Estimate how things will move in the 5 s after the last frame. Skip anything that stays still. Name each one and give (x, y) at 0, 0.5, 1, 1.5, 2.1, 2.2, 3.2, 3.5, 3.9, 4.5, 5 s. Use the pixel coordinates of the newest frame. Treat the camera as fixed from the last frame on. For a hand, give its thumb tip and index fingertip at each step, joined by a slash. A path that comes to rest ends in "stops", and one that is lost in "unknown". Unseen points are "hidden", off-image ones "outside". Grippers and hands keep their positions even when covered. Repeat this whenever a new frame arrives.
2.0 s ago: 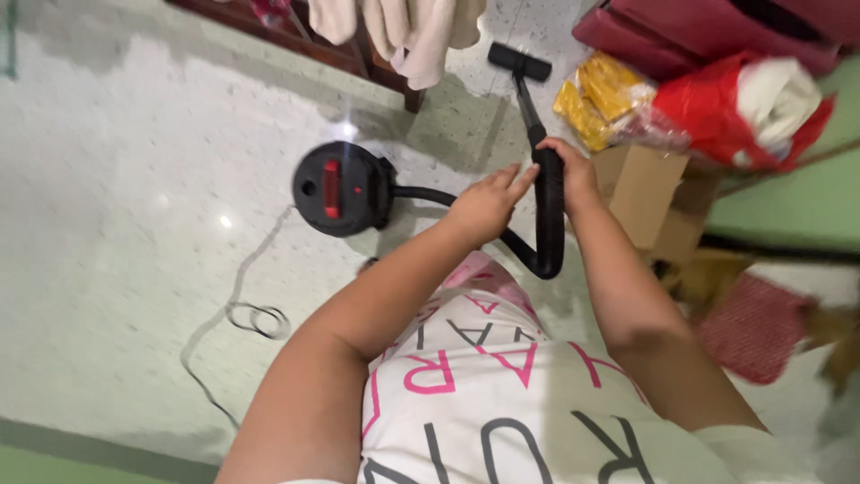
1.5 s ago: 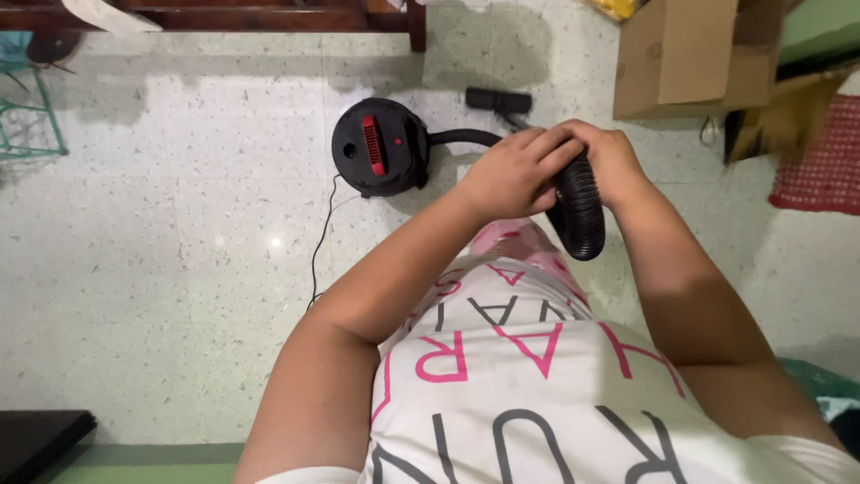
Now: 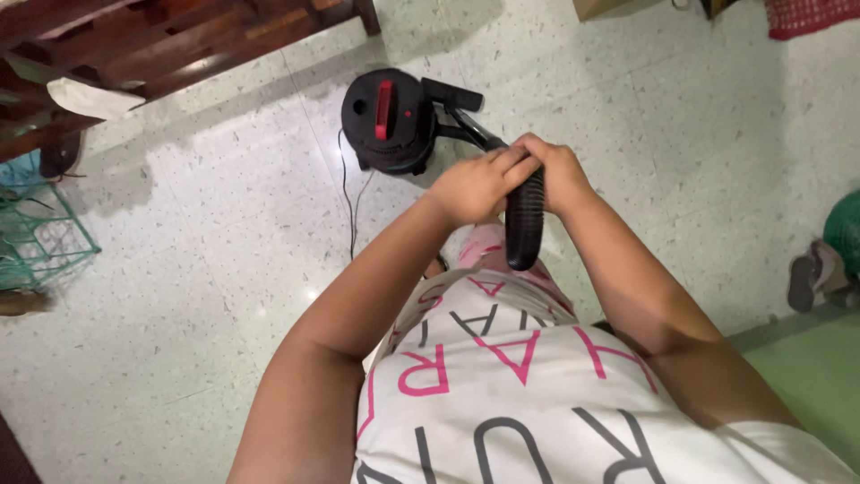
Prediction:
black vacuum hose and wand with floor nozzle: (519, 161) (516, 90) outside (511, 90) (511, 80) (525, 54) (500, 162) (495, 166) (557, 118) (554, 134) (509, 187)
left hand: (503, 201)/(535, 158) (496, 129)/(522, 88) (523, 82)/(535, 26) (490, 139)/(530, 99) (484, 118)/(522, 85) (487, 106)/(526, 73) (471, 189)/(514, 164) (466, 193)/(504, 166) (530, 139)/(568, 116) (506, 165)/(552, 157) (481, 197)/(520, 200)
right hand: (525, 140)/(514, 150) (515, 99)/(512, 78) outside (511, 114)/(518, 86) (519, 82)/(509, 76) (529, 59)/(524, 55) (506, 154)/(498, 146) (500, 160)/(494, 151) (562, 116)/(556, 106) (561, 127)/(549, 125) (524, 177)/(519, 159)

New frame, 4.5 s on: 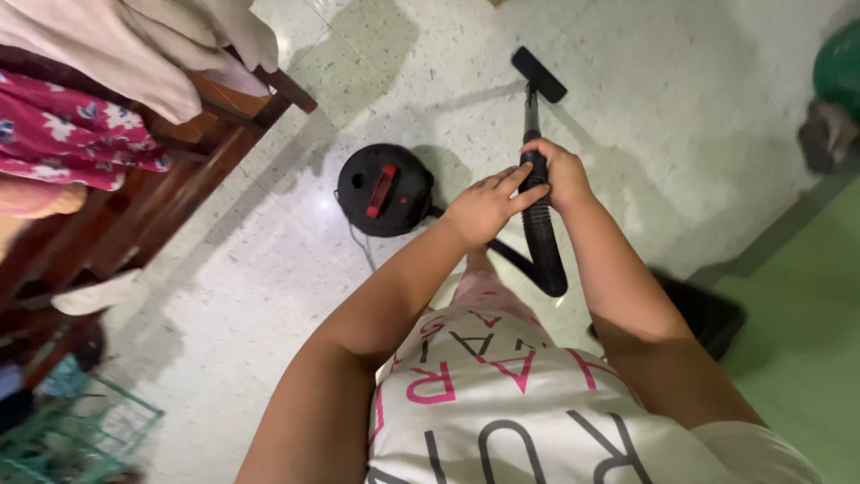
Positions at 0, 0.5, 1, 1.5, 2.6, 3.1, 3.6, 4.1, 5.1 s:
black vacuum hose and wand with floor nozzle: (533, 164) (517, 240) (551, 176) (566, 146) (513, 180) (502, 178) (539, 203) (564, 257) (583, 292)
black vacuum canister with red handle: (384, 190) (384, 190) (384, 190) (384, 190) (384, 190) (384, 186) (437, 188) (478, 208) (478, 208)
left hand: (502, 213)/(543, 191) (499, 270)/(538, 264) (533, 214)/(572, 198) (551, 167)/(579, 153) (444, 203)/(449, 175) (395, 199)/(379, 173) (449, 199)/(457, 180) (522, 274)/(554, 245) (566, 302)/(597, 284)
right hand: (536, 152)/(524, 154) (523, 215)/(511, 200) (554, 176)/(543, 167) (573, 159)/(569, 140) (491, 204)/(526, 183) (484, 191)/(487, 200) (521, 219)/(520, 228) (548, 271)/(580, 267) (579, 314)/(591, 295)

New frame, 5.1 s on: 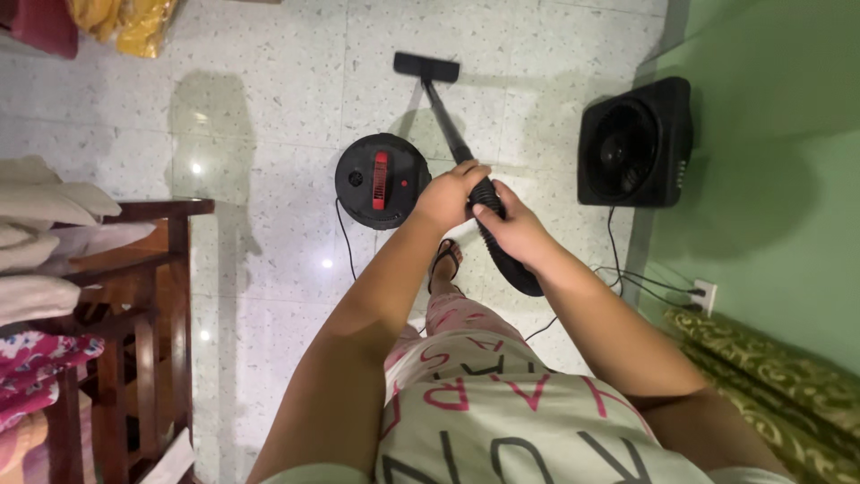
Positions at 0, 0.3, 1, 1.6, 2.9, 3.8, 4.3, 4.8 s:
black vacuum hose and wand with floor nozzle: (478, 186) (469, 222) (499, 185) (586, 115) (509, 84) (623, 57) (616, 63) (653, 27)
left hand: (477, 204)/(488, 168) (470, 236)/(483, 207) (491, 202)/(514, 181) (570, 139)/(569, 85) (519, 111)/(504, 61) (576, 120)/(601, 66) (603, 83)/(636, 66) (614, 56)/(657, 22)
right hand: (477, 209)/(488, 183) (465, 246)/(490, 215) (543, 209)/(545, 189) (571, 125)/(592, 97) (510, 87)/(514, 52) (609, 67)/(626, 27) (601, 70)/(615, 39) (648, 29)/(646, 12)

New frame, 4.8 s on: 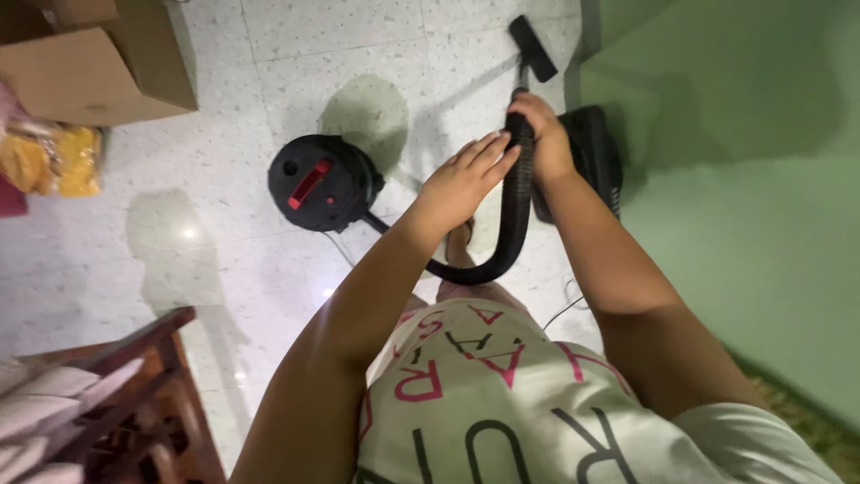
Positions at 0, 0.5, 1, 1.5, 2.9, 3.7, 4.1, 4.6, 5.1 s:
black vacuum hose and wand with floor nozzle: (519, 137) (531, 114) (449, 218) (499, 151) (453, 221) (497, 98) (457, 178) (442, 143) (436, 15)
left hand: (484, 180)/(513, 148) (461, 193)/(481, 151) (434, 237)/(465, 221) (490, 164)/(513, 142) (443, 237)/(450, 190) (472, 105)/(483, 80) (436, 188)/(437, 158) (436, 150)/(440, 118) (413, 126)/(404, 80)
right hand: (521, 126)/(513, 112) (516, 117)/(522, 93) (446, 227)/(432, 199) (521, 145)/(520, 116) (469, 262)/(458, 206) (515, 131)/(511, 83) (457, 212)/(450, 164) (446, 174)/(441, 128) (436, 43)/(449, 19)

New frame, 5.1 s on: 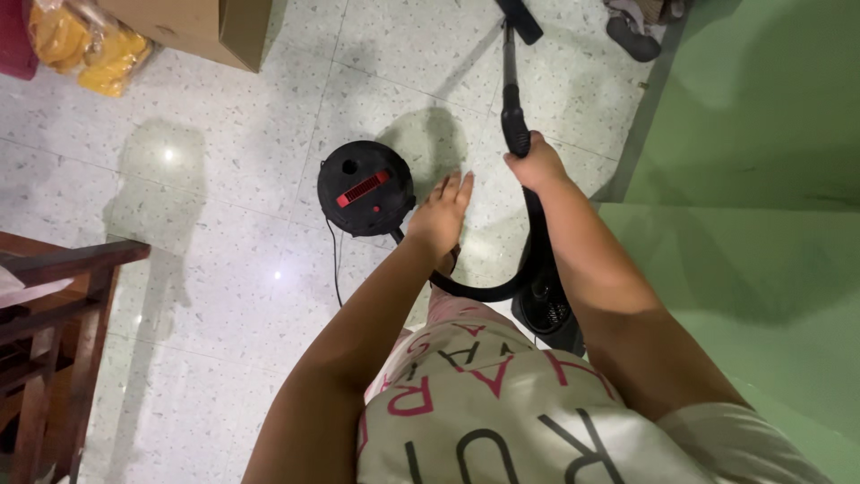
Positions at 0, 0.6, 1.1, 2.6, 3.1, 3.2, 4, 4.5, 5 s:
black vacuum hose and wand with floor nozzle: (516, 134) (453, 256) (497, 215) (454, 171) (467, 63) (434, 66) (504, 93) (437, 174) (397, 195)
left hand: (455, 214)/(467, 175) (433, 259)/(445, 215) (478, 216)/(491, 188) (482, 253)/(439, 206) (436, 159)/(423, 127) (412, 157)/(398, 126) (523, 199)/(502, 180) (462, 230)/(438, 211) (421, 234)/(401, 222)
right hand: (506, 156)/(525, 142) (448, 301)/(461, 253) (505, 261)/(511, 214) (456, 153)/(441, 139) (457, 38)/(448, 16) (428, 62)/(416, 28) (480, 85)/(488, 47) (433, 133)/(431, 127) (390, 191)/(385, 164)

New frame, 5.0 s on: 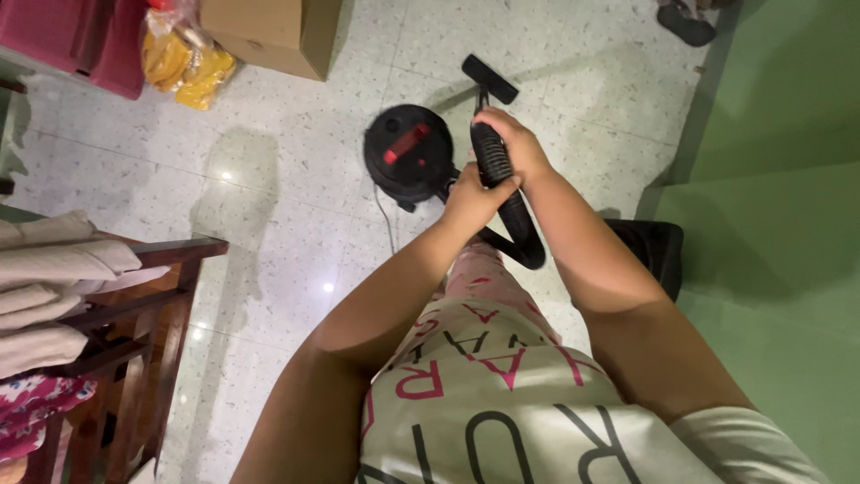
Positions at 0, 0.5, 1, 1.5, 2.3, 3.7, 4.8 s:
black vacuum hose and wand with floor nozzle: (489, 151) (529, 94) (573, 75) (538, 140) (575, 55) (529, 125) (412, 123)
black vacuum canister with red handle: (408, 152) (408, 152) (408, 152) (408, 152) (408, 152) (408, 152) (381, 128)
left hand: (518, 181)/(491, 177) (552, 133)/(529, 127) (588, 113)/(565, 94) (520, 171)/(538, 120) (539, 121)/(539, 83) (514, 140)/(537, 99) (370, 154)/(367, 137)
right hand: (480, 149)/(477, 122) (526, 70)/(519, 66) (578, 57)/(566, 69) (529, 162)/(543, 131) (573, 77)/(585, 50) (524, 110)/(525, 96) (402, 134)/(406, 119)

